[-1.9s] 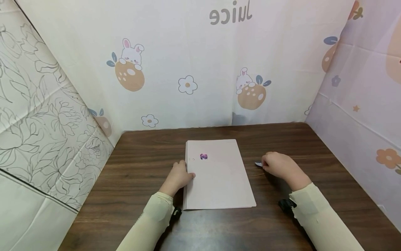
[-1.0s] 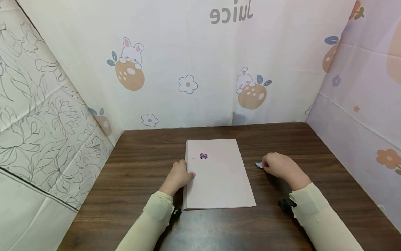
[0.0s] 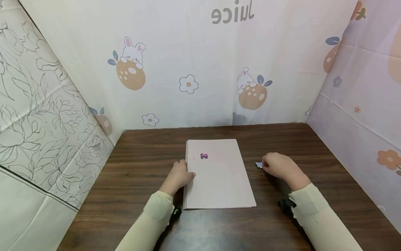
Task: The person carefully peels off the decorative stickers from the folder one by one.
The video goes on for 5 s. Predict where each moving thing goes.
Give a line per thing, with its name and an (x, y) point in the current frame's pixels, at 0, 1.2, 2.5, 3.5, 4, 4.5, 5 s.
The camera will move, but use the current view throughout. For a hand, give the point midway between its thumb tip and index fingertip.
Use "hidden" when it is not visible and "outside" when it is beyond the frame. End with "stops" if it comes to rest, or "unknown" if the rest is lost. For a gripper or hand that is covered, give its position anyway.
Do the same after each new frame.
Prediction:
right hand: (272, 169) (271, 168) (272, 167) (269, 165) (260, 162) (249, 158) (238, 157)

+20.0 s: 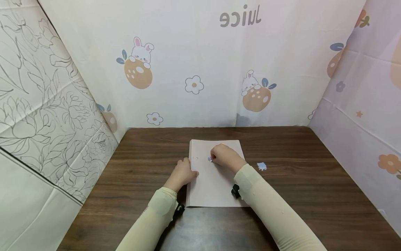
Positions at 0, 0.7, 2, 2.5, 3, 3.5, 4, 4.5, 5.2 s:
small purple cartoon sticker: (211, 159) (211, 160) (215, 162) (217, 163) (219, 164) (222, 163) (226, 164) (228, 165) (230, 165)
right hand: (220, 161) (220, 163) (224, 164) (227, 164) (229, 164) (232, 164) (235, 164) (237, 165) (240, 165)

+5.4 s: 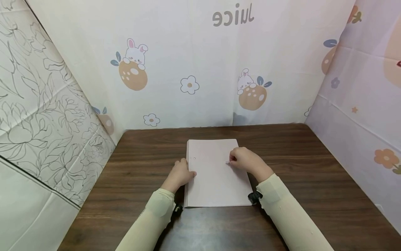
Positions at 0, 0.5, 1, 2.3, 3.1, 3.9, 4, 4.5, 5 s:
small purple cartoon sticker: (228, 163) (230, 162) (233, 160) (240, 158) (243, 155) (244, 153) (244, 153) (247, 154) (248, 153)
right hand: (238, 164) (240, 162) (243, 161) (249, 158) (253, 157) (254, 154) (255, 154) (257, 155) (258, 155)

